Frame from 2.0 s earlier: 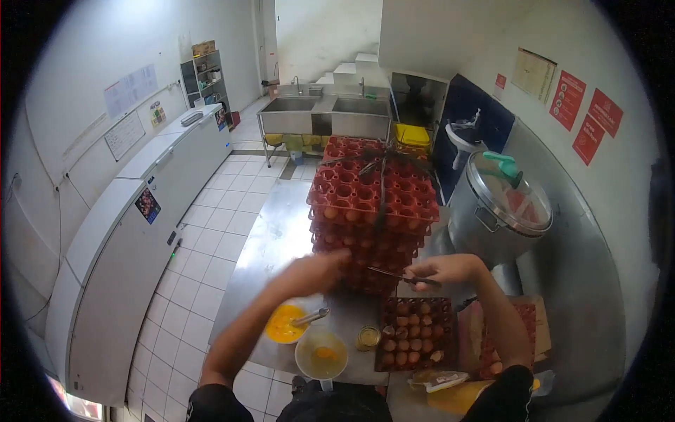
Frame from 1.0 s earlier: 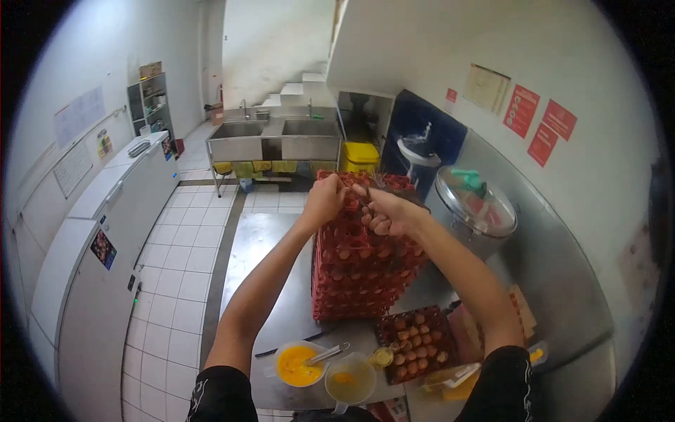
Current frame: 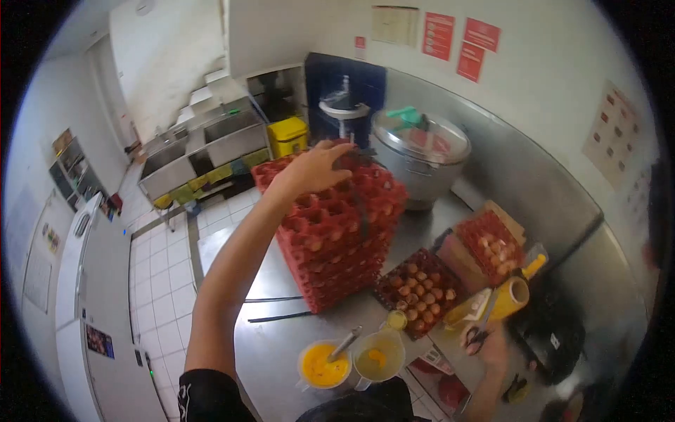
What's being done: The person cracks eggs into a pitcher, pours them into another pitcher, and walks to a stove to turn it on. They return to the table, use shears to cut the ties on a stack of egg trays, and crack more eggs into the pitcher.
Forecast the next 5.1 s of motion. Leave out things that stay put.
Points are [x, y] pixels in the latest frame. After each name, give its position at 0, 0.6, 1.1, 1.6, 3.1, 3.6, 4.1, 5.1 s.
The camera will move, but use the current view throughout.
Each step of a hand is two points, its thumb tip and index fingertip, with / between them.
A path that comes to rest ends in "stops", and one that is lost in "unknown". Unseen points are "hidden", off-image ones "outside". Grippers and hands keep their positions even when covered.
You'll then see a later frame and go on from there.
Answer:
black-handled scissors: [477, 335] [455, 381] [484, 357] stops
bunch of black plastic ties: [355, 161] [362, 107] hidden hidden hidden hidden hidden hidden
red tray half filled with eggshells: [489, 245] [489, 245] [489, 245] [492, 245] [484, 217] [475, 184] [473, 184] [546, 221]
red tray mostly filled with eggshells: [420, 292] [420, 292] [420, 292] [420, 292] [429, 291] [427, 292] [432, 283] [529, 394]
left hand: [343, 172]/[345, 143] [359, 122]/[355, 99] [476, 189]/[467, 170] [474, 248]/[466, 248] [464, 221]/[461, 214] [454, 191]/[448, 181] [453, 192]/[445, 182] [505, 204]/[505, 201]
right hand: [480, 316]/[470, 331] [456, 381]/[456, 381] [482, 361]/[488, 359] [489, 366]/[491, 361] [432, 320]/[437, 318] [433, 321]/[438, 317] [440, 317]/[442, 308] outside

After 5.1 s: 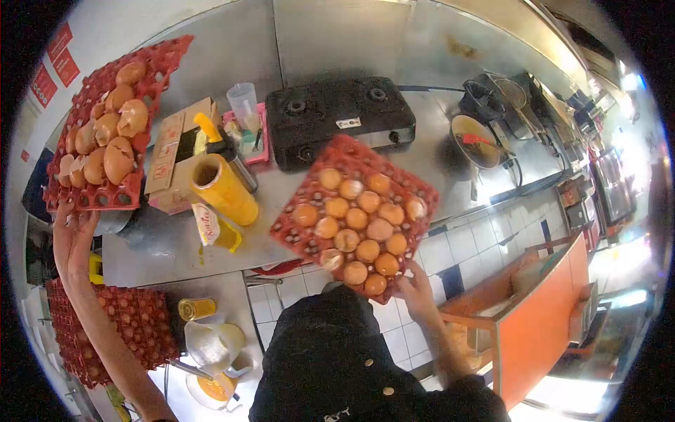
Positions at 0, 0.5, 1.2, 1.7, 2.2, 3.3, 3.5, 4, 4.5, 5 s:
red tray half filled with eggshells: [111, 132] [364, 89] [428, 163] [433, 172] [434, 170] hidden hidden hidden hidden hidden
red tray mostly filled with eggshells: [355, 216] [423, 213] [441, 182] hidden hidden hidden hidden hidden hidden hidden
empty red egg tray: [63, 327] [63, 327] [63, 327] [63, 327] [63, 327] [63, 327] [65, 332] [42, 318] [41, 282] [85, 240]
left hand: [68, 203]/[73, 192] [258, 126]/[267, 112] [390, 168]/[392, 166] [402, 174]/[404, 171] [411, 170]/[403, 166] [78, 387]/[83, 385] [77, 375]/[80, 371] unknown
right hand: [398, 274]/[399, 259] [427, 255]/[430, 249] [423, 221]/[424, 217] [428, 242]/[425, 241] [439, 229]/[432, 229] [74, 297]/[70, 280] [61, 288]/[61, 271] [38, 256]/[42, 258] [52, 246]/[54, 252] [106, 232]/[107, 240]

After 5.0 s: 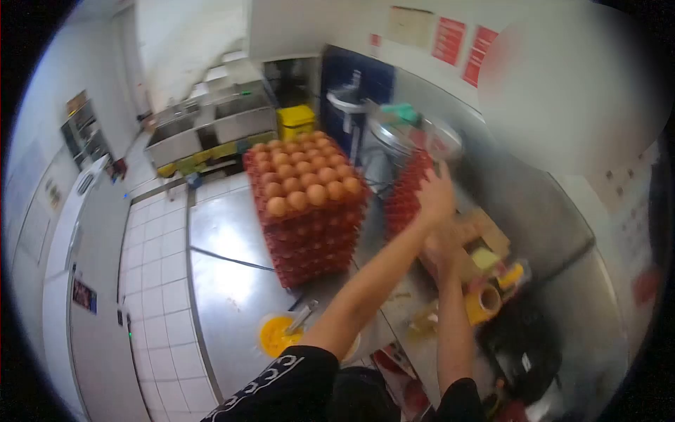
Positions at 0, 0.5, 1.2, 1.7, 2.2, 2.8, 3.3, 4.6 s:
bunch of black plastic ties: hidden [415, 241] [450, 248] [481, 253] [468, 233] [459, 238] [425, 229] [468, 254]
empty red egg tray: [409, 195] [444, 227] [491, 234] [487, 266] [500, 252] [491, 271] [486, 265] [425, 173]
left hand: [443, 196]/[436, 162] [442, 172]/[430, 157] [446, 200]/[449, 203] [469, 247]/[471, 241] [466, 222]/[459, 222] [441, 234]/[451, 228] [424, 250]/[424, 243] [394, 185]/[396, 177]
right hand: [425, 223]/[418, 224] [485, 248]/[475, 246] [528, 255]/[524, 245] [539, 269]/[536, 256] [546, 280]/[544, 267] [538, 309]/[538, 297] [542, 302]/[533, 280] [496, 339]/[495, 336]

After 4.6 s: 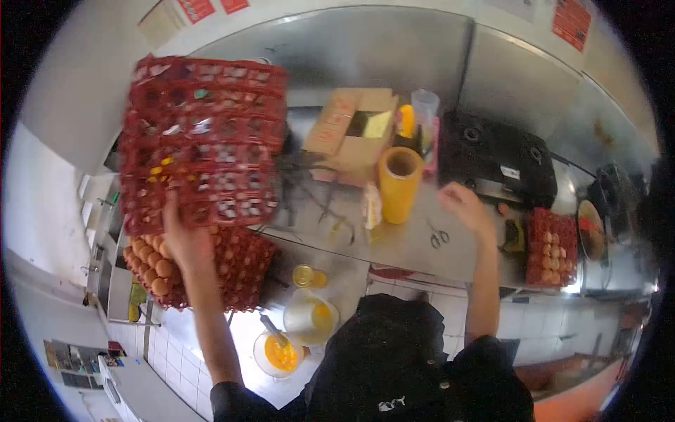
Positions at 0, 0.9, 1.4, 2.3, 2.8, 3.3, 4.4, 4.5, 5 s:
black-handled scissors: [437, 235] [376, 294] [265, 196] [248, 165] [329, 155] [532, 201] hidden hidden hidden
bunch of black plastic ties: [295, 171] [267, 155] [283, 159] [244, 93] [317, 182] [507, 201] [432, 226] stops
empty red egg tray: [205, 145] [192, 140] [197, 139] [156, 100] [239, 132] [254, 96] [554, 219] [564, 239] [563, 247]
left hand: [176, 197]/[177, 185] [145, 180]/[155, 171] [153, 178]/[163, 168] [101, 157]/[111, 142] [193, 169]/[198, 156] [238, 168]/[196, 151] [547, 190]/[542, 190] [560, 211]/[555, 209] [561, 225]/[553, 222]
right hand: [442, 198]/[441, 193] [384, 302]/[376, 296] [304, 188]/[273, 193] [261, 171]/[229, 172] [319, 155]/[312, 147] [521, 196]/[521, 192] [491, 249]/[493, 248] [499, 249]/[499, 248] [523, 288]/[522, 287]

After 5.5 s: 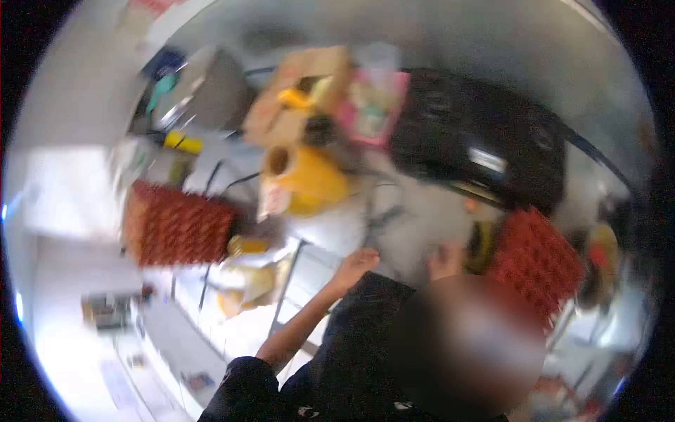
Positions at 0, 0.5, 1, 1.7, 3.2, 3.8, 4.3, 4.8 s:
brown egg: [470, 205] hidden hidden [220, 285] [216, 291] [209, 291] [212, 288] [215, 284]
brown egg: [118, 264] [118, 264] [119, 276] [151, 292] [211, 296] [206, 293] [208, 287] [201, 288]
left hand: [374, 262]/[376, 255] [250, 332]/[260, 324] [136, 269]/[127, 265] [155, 288]/[158, 277] [226, 298]/[226, 287] [225, 292]/[224, 283] [226, 294]/[219, 281] [221, 292]/[219, 288]
right hand: [435, 262]/[448, 251] [455, 204]/[464, 203] [269, 278]/[274, 281] [228, 285]/[232, 273] [221, 298]/[223, 285] [214, 296]/[216, 284] [227, 284]/[216, 278] [219, 290]/[218, 277]

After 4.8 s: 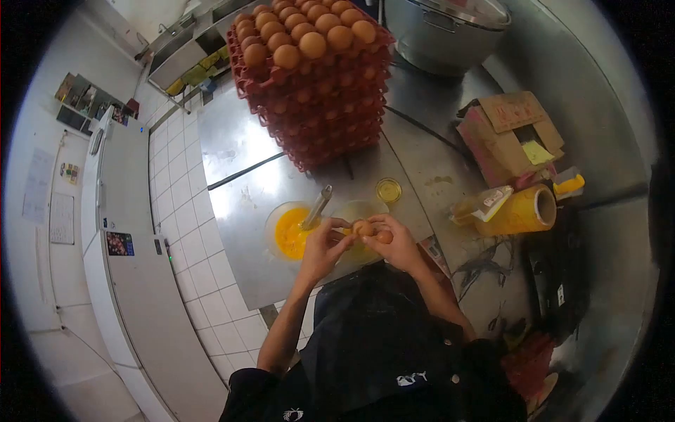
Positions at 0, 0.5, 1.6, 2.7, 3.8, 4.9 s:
brown egg: [384, 236] hidden hidden [359, 226] [378, 226] [386, 234]
brown egg: [363, 229] hidden [519, 375] hidden hidden hidden
brown egg: [286, 57] [286, 57] hidden [345, 228] [356, 223] [363, 226]
left hand: [351, 239]/[347, 228] [329, 207]/[326, 186] [273, 57]/[269, 37] [320, 214]/[350, 211] [356, 234]/[351, 216] [350, 233]/[349, 219]
right hand: [365, 240]/[368, 220] [390, 247]/[385, 228] [521, 383]/[520, 377] [352, 240]/[360, 211] [361, 235]/[361, 217] [368, 232]/[367, 213]

